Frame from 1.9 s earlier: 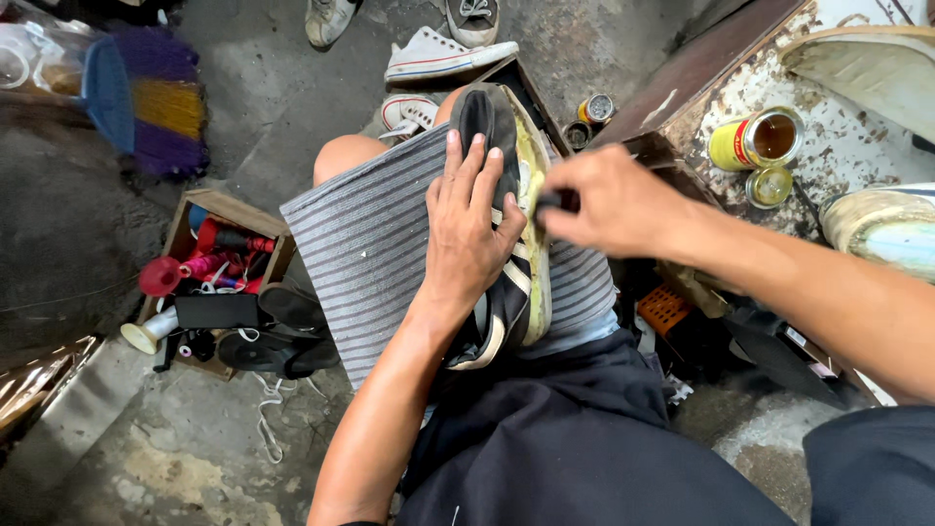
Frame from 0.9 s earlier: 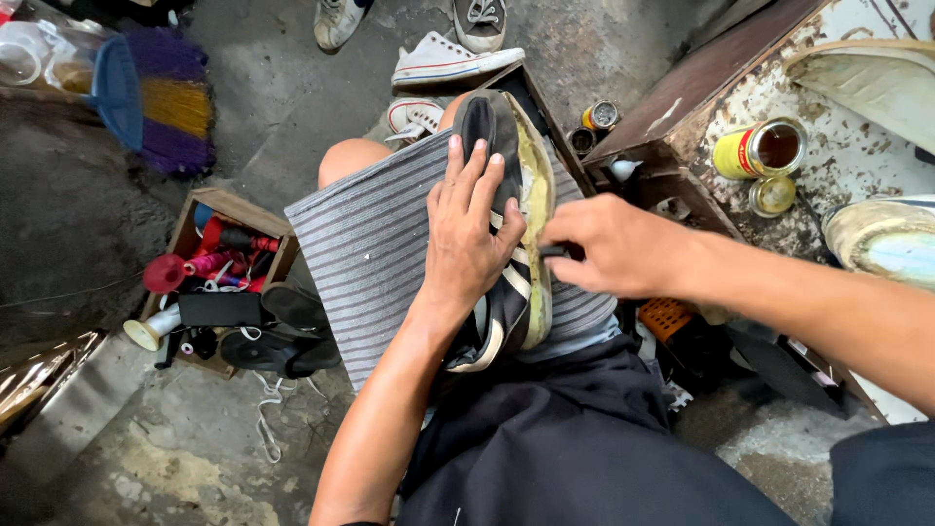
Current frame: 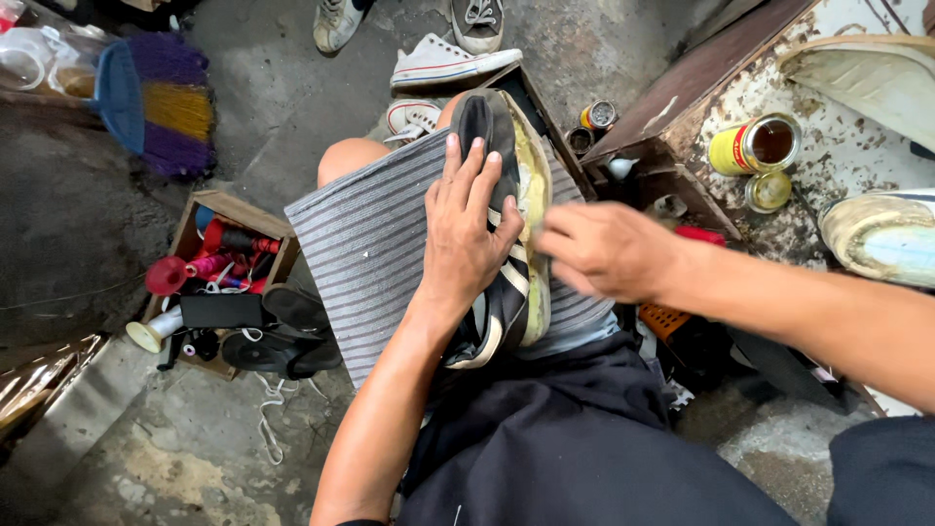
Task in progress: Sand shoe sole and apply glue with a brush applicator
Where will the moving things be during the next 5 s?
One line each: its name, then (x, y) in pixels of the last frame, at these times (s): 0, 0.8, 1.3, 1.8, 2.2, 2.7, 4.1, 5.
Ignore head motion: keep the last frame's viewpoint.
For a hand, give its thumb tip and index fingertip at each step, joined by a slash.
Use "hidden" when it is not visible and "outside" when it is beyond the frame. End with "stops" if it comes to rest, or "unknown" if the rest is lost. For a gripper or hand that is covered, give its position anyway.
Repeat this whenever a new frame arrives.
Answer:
small black glue applicator: (552, 241) (548, 197) (632, 136) (800, 133) (781, 135) (781, 133) (575, 209) (556, 231)
left hand: (509, 198)/(499, 158) (510, 200)/(500, 160) (508, 201)/(500, 158) (511, 200)/(504, 160) (506, 200)/(501, 159) (505, 200)/(500, 160) (494, 214)/(483, 166) (494, 217)/(492, 178)
right hand: (556, 257)/(541, 248) (551, 203)/(541, 195) (611, 139)/(607, 121) (799, 135)/(811, 114) (783, 138)/(793, 119) (782, 136)/(787, 120) (568, 228)/(564, 205) (539, 235)/(533, 224)

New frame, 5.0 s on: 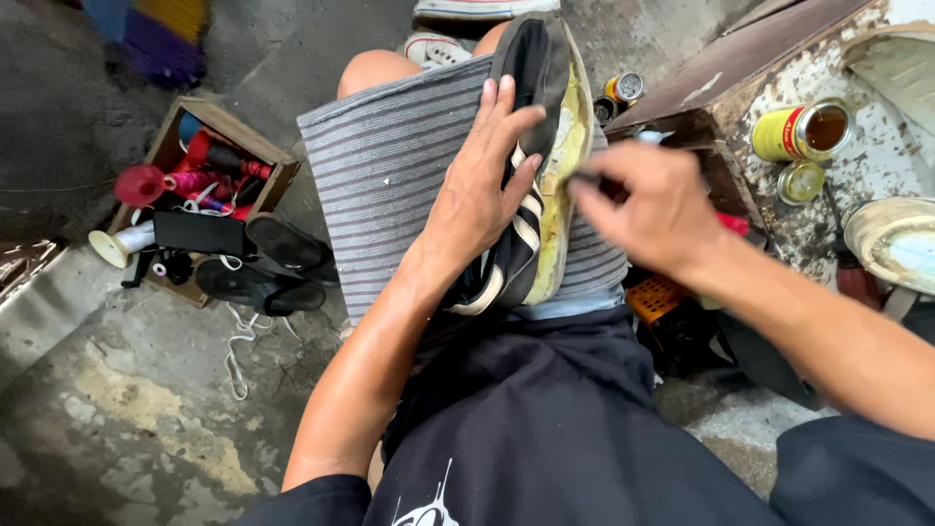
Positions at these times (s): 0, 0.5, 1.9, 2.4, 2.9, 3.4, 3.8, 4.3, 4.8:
black sneaker with white stripes and loose sole: (535, 168) (534, 172) (526, 170) (525, 168) (523, 170) (523, 171) (529, 171) (528, 169) (522, 125)
small black glue applicator: (596, 183) (566, 235) (564, 242) (595, 129) (582, 142) (555, 224) (742, 89) (872, 120) (834, 120)
left hand: (530, 160)/(539, 113) (520, 184)/(546, 130) (513, 182)/(540, 127) (513, 180)/(540, 125) (510, 182)/(537, 127) (514, 179)/(536, 123) (526, 186)/(529, 161) (546, 252)/(472, 156) (521, 197)/(466, 122)
right hand: (577, 185)/(571, 172) (549, 250)/(555, 235) (549, 249)/(543, 238) (582, 128)/(578, 130) (597, 143)/(568, 152) (562, 238)/(561, 250) (720, 91)/(736, 67) (876, 115)/(898, 109) (832, 117)/(849, 107)

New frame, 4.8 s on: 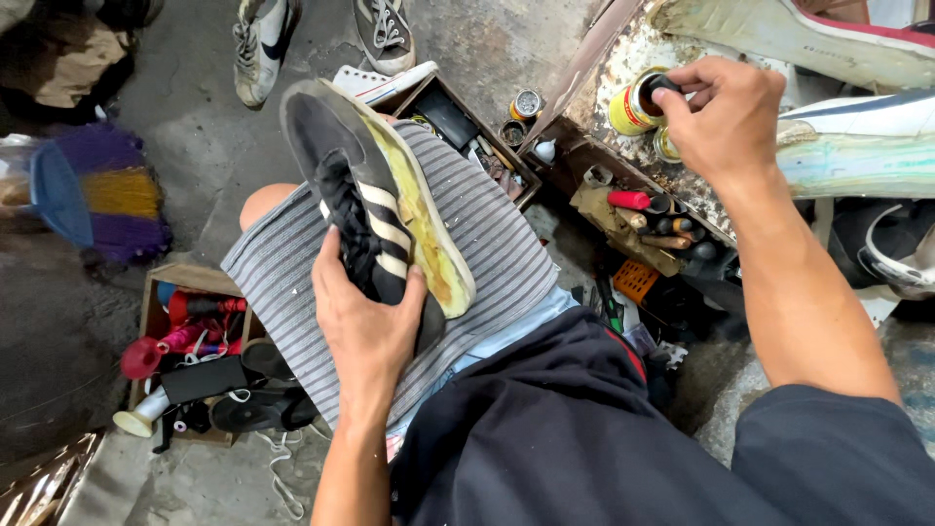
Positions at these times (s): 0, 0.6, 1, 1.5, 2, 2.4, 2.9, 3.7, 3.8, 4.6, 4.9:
black sneaker with white stripes and loose sole: (380, 212) (381, 222) (379, 218) (378, 224) (376, 222) (379, 224) (366, 232) (376, 230) (377, 231) stops
small black glue applicator: (662, 89) (699, 72) (684, 116) (446, 264) (466, 302) (458, 317) (488, 188) (505, 211) (509, 211) (707, 79) (676, 88)
left hand: (407, 268)/(330, 229) (395, 281)/(353, 243) (392, 275)/(357, 238) (390, 284)/(360, 242) (390, 285)/(362, 242) (391, 284)/(361, 240) (376, 284)/(341, 243) (422, 305)/(382, 262) (415, 316)/(382, 260) (426, 301)/(420, 273) (423, 302)/(418, 274)
right hand: (659, 87)/(669, 74) (704, 63)/(721, 55) (693, 101)/(713, 92) (446, 274)/(436, 249) (459, 310)/(449, 305) (448, 325)/(442, 316) (499, 203)/(486, 204) (485, 270)/(503, 199) (489, 271)/(505, 202) (709, 83)/(716, 64) (673, 91)/(679, 66)

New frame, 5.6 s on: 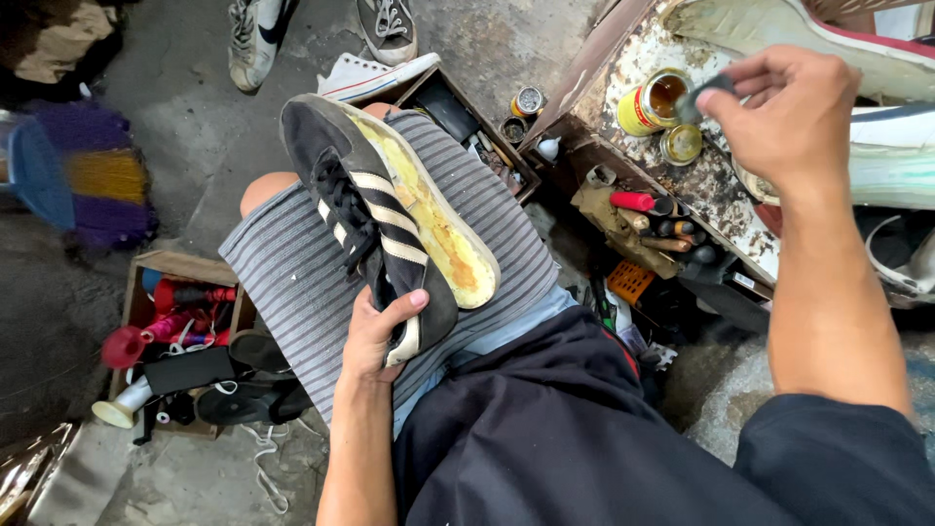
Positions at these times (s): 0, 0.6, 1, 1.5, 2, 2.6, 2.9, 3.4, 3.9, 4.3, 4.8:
black sneaker with white stripes and loose sole: (383, 222) (367, 190) (359, 204) (359, 199) (362, 202) (366, 197) (363, 193) (370, 194) (371, 194) (374, 194) (353, 181)
small black glue applicator: (704, 98) (521, 198) (439, 197) (449, 223) (464, 284) (458, 187) (660, 52) (670, 88) (710, 73) (679, 121) (465, 212)
left hand: (422, 295)/(415, 265) (409, 268)/(403, 244) (413, 270)/(395, 255) (413, 269)/(398, 254) (416, 272)/(400, 258) (411, 272)/(404, 248) (406, 270)/(402, 244) (411, 269)/(403, 242) (411, 268)/(398, 241) (413, 267)/(406, 241) (408, 241)/(388, 230)
right hand: (702, 90)/(721, 78) (532, 209)/(514, 185) (433, 208)/(422, 189) (444, 235)/(435, 233) (463, 298)/(453, 286) (450, 201)/(443, 189) (679, 53)/(673, 21) (672, 84)/(683, 68) (718, 61)/(738, 54) (688, 119)/(696, 98) (470, 231)/(458, 206)

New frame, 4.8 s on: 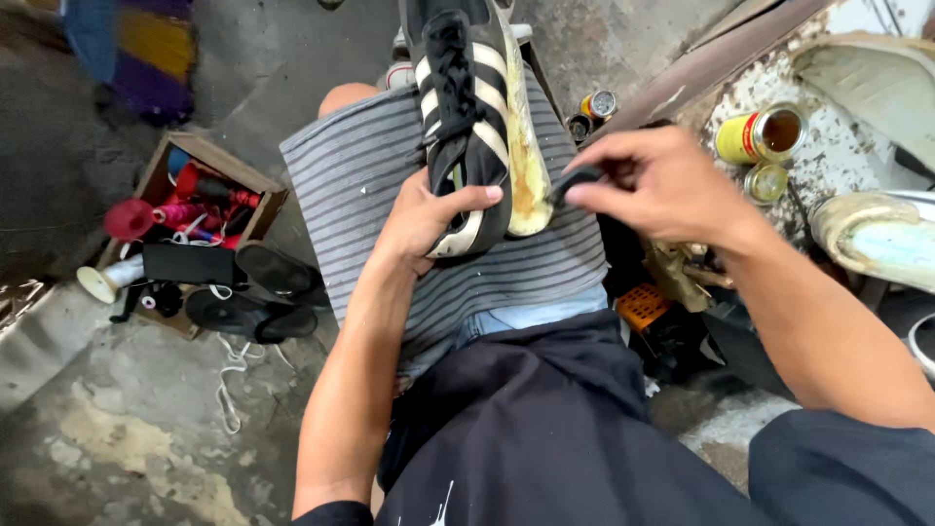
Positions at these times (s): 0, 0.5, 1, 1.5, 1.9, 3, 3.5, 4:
small black glue applicator: (576, 181) (557, 216) (557, 148) (544, 145) (553, 165) (847, 116) (793, 129) (855, 127)
right hand: (574, 201)/(569, 173) (543, 230)/(536, 218) (544, 162)/(543, 146) (535, 153)/(525, 145) (540, 173)/(528, 164) (861, 119)/(872, 113) (793, 129)/(794, 129) (875, 122)/(886, 125)

